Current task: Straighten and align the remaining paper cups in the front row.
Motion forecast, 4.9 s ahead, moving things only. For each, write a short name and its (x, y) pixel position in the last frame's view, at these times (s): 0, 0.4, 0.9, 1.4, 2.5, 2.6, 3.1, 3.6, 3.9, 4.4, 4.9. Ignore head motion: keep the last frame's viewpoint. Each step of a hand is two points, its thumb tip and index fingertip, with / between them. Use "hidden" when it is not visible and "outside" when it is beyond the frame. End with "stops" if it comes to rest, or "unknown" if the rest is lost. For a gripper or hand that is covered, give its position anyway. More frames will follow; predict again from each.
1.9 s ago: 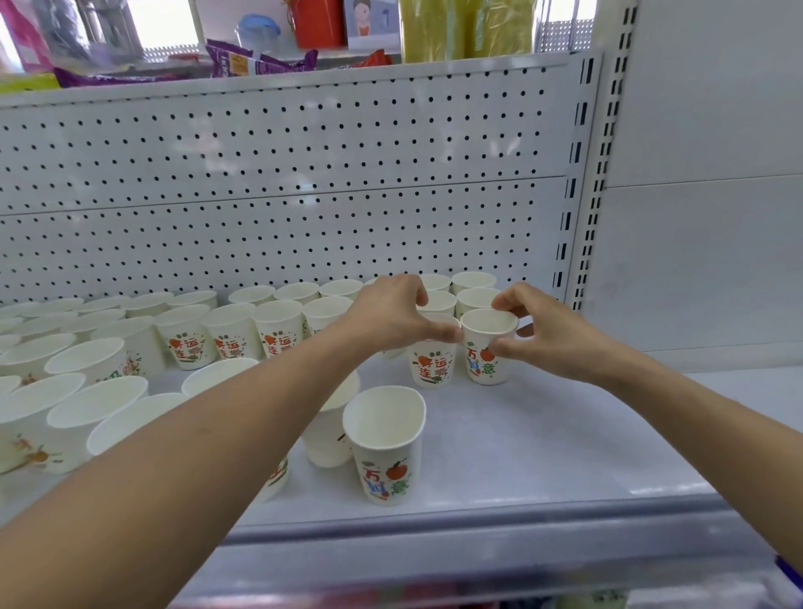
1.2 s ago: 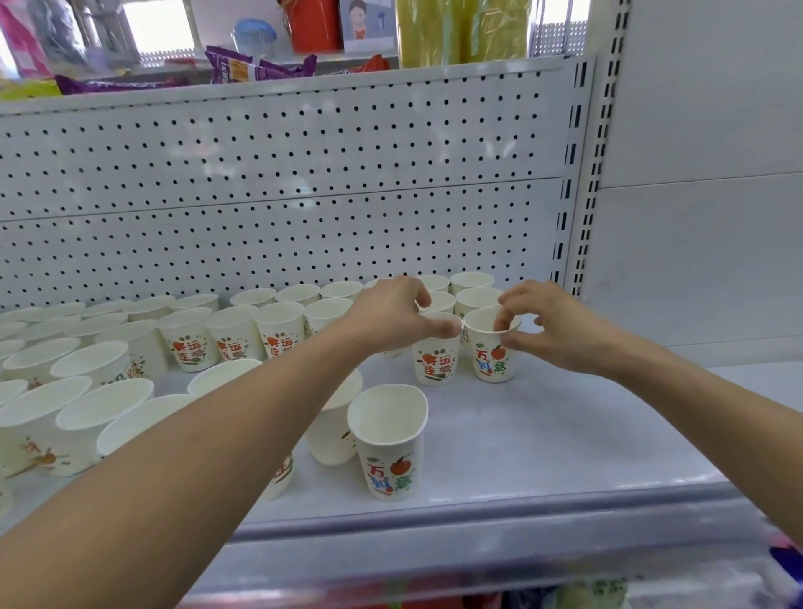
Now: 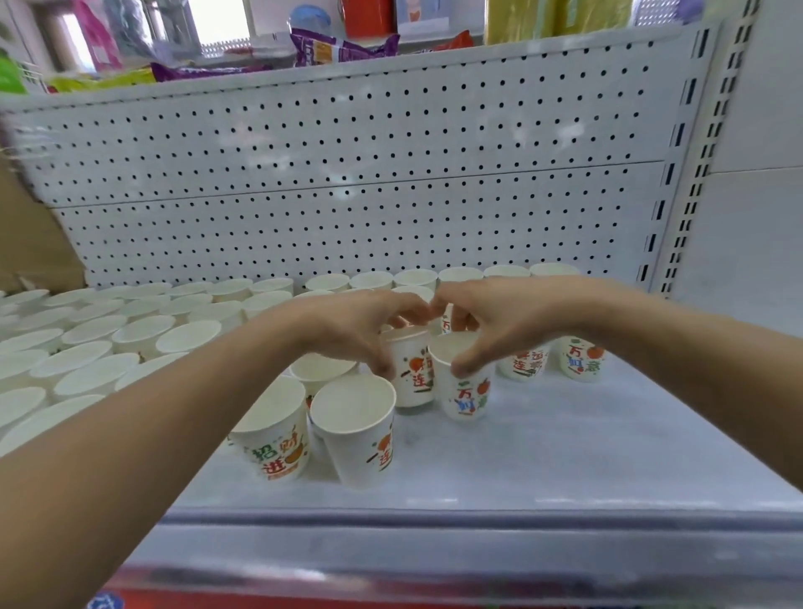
white paper cup with apple print: (463, 374) (461, 363) (467, 356) (469, 349) hidden hidden hidden (441, 357) stops
white paper cup with red lettering: (409, 367) (411, 361) (407, 354) (413, 349) (371, 353) stops
white paper cup with red lettering: (356, 427) (356, 427) (356, 427) (356, 427) (359, 428) (360, 427) (419, 430) (409, 429) stops
white paper cup with green and red lettering: (274, 433) (274, 433) (274, 433) (274, 433) (282, 430) (279, 419) (252, 408) (282, 380) (290, 369) (285, 368) (300, 358)
white paper cup with apple print: (321, 374) (321, 374) (321, 374) (321, 374) (321, 374) (321, 374) (321, 374) (319, 383) (363, 374) (315, 365) (324, 352)
left hand: (391, 376)/(432, 315) (417, 354)/(417, 336) (426, 335)/(405, 302) (416, 337)/(414, 301) (294, 426)/(310, 355) (290, 419)/(306, 353) (225, 432)/(282, 350) (287, 388)/(298, 328) (302, 367)/(293, 320) (269, 389)/(309, 314) (287, 366)/(314, 309)
right hand: (449, 372)/(427, 314) (437, 355)/(436, 306) (441, 345)/(442, 296) (445, 337)/(453, 295) (341, 407)/(343, 349) (348, 392)/(352, 358) (413, 372)/(399, 378) (294, 381)/(295, 329) (330, 363)/(318, 344) (322, 366)/(314, 336) (318, 342)/(329, 337)

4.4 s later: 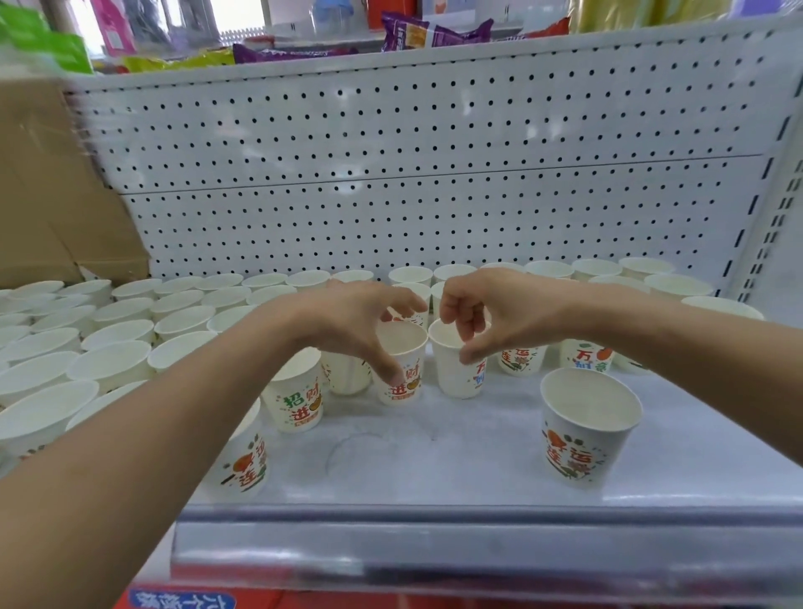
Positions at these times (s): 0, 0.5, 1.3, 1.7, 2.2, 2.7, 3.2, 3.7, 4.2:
white paper cup with apple print: (721, 311) (721, 311) (721, 311) (721, 311) (721, 311) (721, 311) (737, 334) (734, 333) (722, 333)
white paper cup with apple print: (587, 354) (587, 354) (587, 354) (591, 338) stops
white paper cup with red lettering: (521, 355) (521, 355) (521, 355) (534, 339) stops
white paper cup with green and red lettering: (399, 362) (409, 352) (407, 344) hidden hidden hidden hidden hidden hidden
white paper cup with apple print: (459, 358) (464, 345) (473, 347) stops
left hand: (407, 382)/(430, 305) (415, 359)/(430, 301) (448, 331)/(446, 303) (533, 336)/(534, 315) (569, 322)/(567, 302) (595, 318)/(594, 302) (615, 317)/(615, 303) (611, 314)/(609, 301) (590, 318)/(584, 304)
right hand: (459, 359)/(449, 328) (447, 335)/(455, 330) (556, 292)/(551, 292) (597, 335)/(595, 330) (674, 290)/(665, 286) (688, 281)/(676, 275) (728, 330)/(729, 330) (730, 329)/(724, 332) (750, 329)/(729, 331)

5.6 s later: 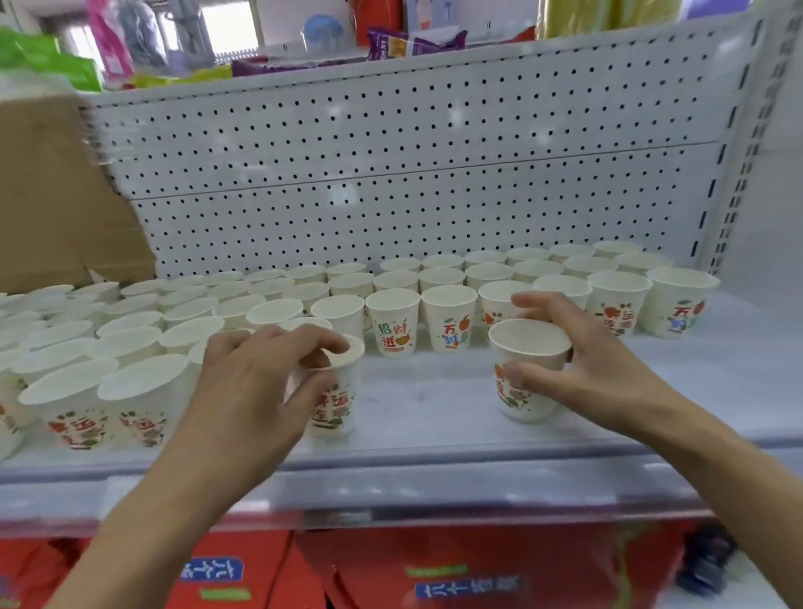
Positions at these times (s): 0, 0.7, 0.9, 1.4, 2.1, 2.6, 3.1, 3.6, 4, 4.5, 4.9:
white paper cup with red lettering: (528, 368) (756, 346) (736, 343) (707, 332) (691, 329) (687, 307) stops
white paper cup with red lettering: (330, 387) (666, 346) (653, 341) (661, 336) (659, 327) (652, 318) stops
white paper cup with green and red lettering: (294, 358) (294, 358) (294, 358) (294, 358) (294, 358) (294, 358) (294, 358) (294, 358) (306, 354) (628, 343) (791, 370)
white paper cup with red lettering: hidden hidden hidden hidden hidden (150, 400) (150, 400) (150, 400) (171, 393) (538, 363) (711, 372)
left hand: (334, 373)/(347, 350) (683, 348)/(662, 284) (699, 375)/(621, 281) (721, 372)/(624, 283) (705, 352)/(626, 296) (674, 357)/(623, 293) (680, 382)/(620, 304) (262, 385)/(245, 332) (123, 409)/(133, 401) (555, 350)/(534, 357) (726, 362)/(709, 364)
right hand: (504, 369)/(507, 295) (772, 370)/(746, 277) (741, 371)/(772, 276) (734, 353)/(759, 266) (720, 349)/(731, 281) (687, 332)/(680, 304) (663, 328)/(655, 309) (342, 362)/(330, 314) (312, 350)/(312, 348) (657, 337)/(669, 345) outside

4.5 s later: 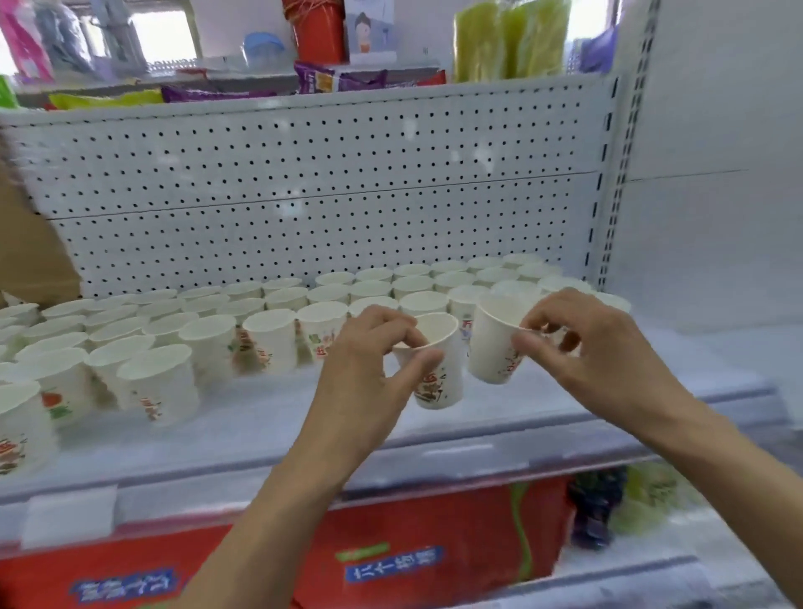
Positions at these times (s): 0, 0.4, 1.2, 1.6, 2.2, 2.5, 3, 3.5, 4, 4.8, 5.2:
white paper cup with green and red lettering: (499, 340) (626, 355) (640, 351) (643, 351) hidden hidden hidden hidden hidden (621, 371) (621, 371)
white paper cup with red lettering: (432, 360) (557, 360) (572, 358) stops
white paper cup with red lettering: (18, 429) (18, 429) (18, 429) (18, 429) (18, 429) (18, 429) (126, 383) (304, 377) (345, 370) (424, 346) (429, 343)
white paper cup with red lettering: (161, 383) (161, 383) (161, 383) (161, 383) (161, 383) (161, 383) (227, 365) (380, 365) (420, 362) (477, 337) (480, 335)
left hand: (439, 349)/(425, 356) (571, 351)/(562, 354) (610, 380)/(556, 322) (613, 379)/(554, 321) (367, 392)/(333, 343) (29, 429)/(14, 380) (89, 394)/(112, 385) (311, 375)/(318, 347) (354, 369)/(342, 324) (446, 332)/(411, 302) (454, 331)/(414, 299)
right hand: (517, 335)/(525, 340) (637, 342)/(632, 343) (632, 360)/(634, 284) (630, 357)/(630, 294) (382, 366)/(371, 335) (186, 390)/(168, 356) (229, 362)/(236, 366) (371, 371)/(369, 341) (397, 356)/(398, 298) (471, 339)/(474, 324) (480, 335)/(481, 324)

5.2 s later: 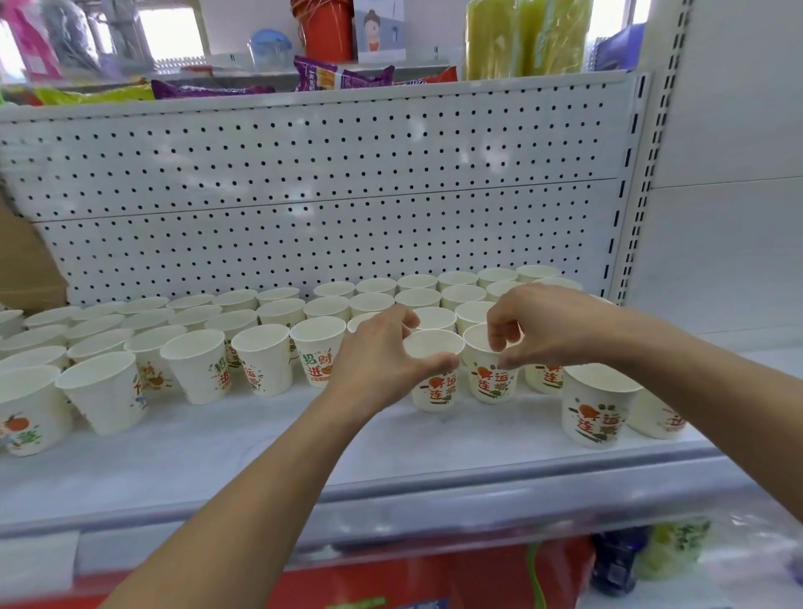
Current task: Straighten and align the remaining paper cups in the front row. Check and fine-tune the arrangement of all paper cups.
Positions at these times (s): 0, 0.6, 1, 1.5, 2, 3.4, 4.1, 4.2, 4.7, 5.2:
white paper cup with red lettering: (492, 363) hidden hidden hidden (441, 372) hidden hidden hidden hidden hidden
white paper cup with apple print: (25, 409) (25, 409) (20, 411) (131, 446) (159, 436) (454, 419) stops
white paper cup with apple print: (103, 392) (103, 392) (100, 393) (214, 429) (236, 425) (523, 423) stops
white paper cup with red lettering: outside outside outside outside outside outside outside outside outside (238, 394)
white paper cup with red lettering: outside outside outside outside outside outside outside outside outside (337, 374)
left hand: (462, 358)/(418, 319) (162, 414)/(146, 378) outside (106, 444)/(121, 433) (143, 446)/(148, 381) (445, 408)/(405, 345) outside outside outside (226, 390)/(219, 331)
right hand: (492, 363)/(493, 350) (187, 397)/(192, 384) (76, 385)/(75, 371) (197, 422)/(191, 425) (170, 436)/(202, 380) (447, 355)/(452, 344) outside outside outside (276, 371)/(326, 332)

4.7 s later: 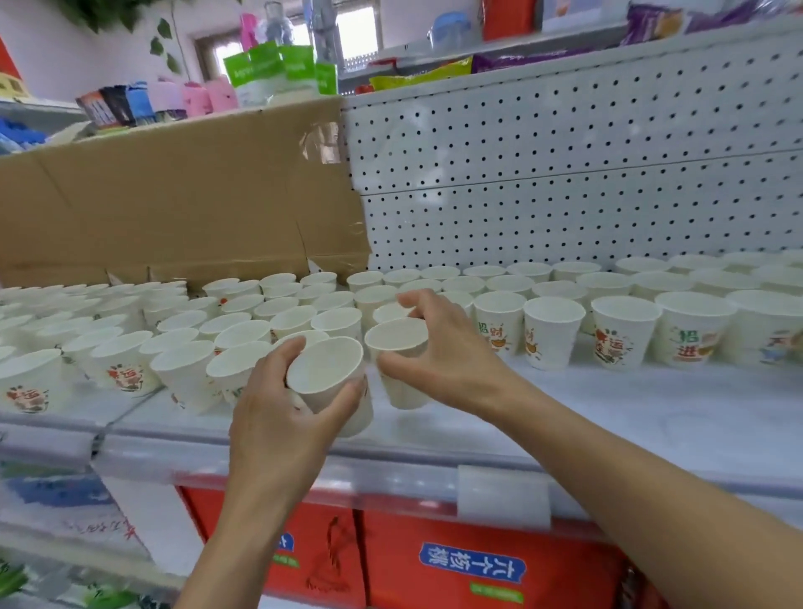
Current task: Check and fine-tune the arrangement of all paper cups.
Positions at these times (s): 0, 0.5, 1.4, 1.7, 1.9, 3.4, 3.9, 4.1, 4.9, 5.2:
white paper cup with red lettering: (331, 384) (670, 363) (726, 374) (740, 366) (736, 367) hidden hidden hidden hidden (793, 339)
white paper cup with red lettering: (401, 363) (781, 356) outside outside outside hidden hidden hidden hidden outside
white paper cup with green and red lettering: hidden (352, 338) (352, 338) (352, 338) (352, 338) (352, 338) (381, 384) (433, 388) (558, 383) (716, 404)
white paper cup with apple print: hidden (305, 366) (305, 366) (305, 366) (305, 366) (305, 366) (459, 380) (503, 387) (709, 376) outside
left hand: (366, 381)/(309, 331) (733, 356)/(657, 294) (738, 359)/(749, 350) (764, 357)/(748, 334) (743, 366)/(742, 349) (230, 378)/(222, 346) (371, 380)/(375, 378) (453, 394)/(446, 379) (635, 391)/(593, 318) outside/(752, 305)
right hand: (375, 352)/(395, 293) (764, 343)/(789, 305) outside outside outside (338, 349)/(308, 324) (452, 367)/(468, 373) (497, 389)/(503, 377) (712, 368)/(697, 305) outside

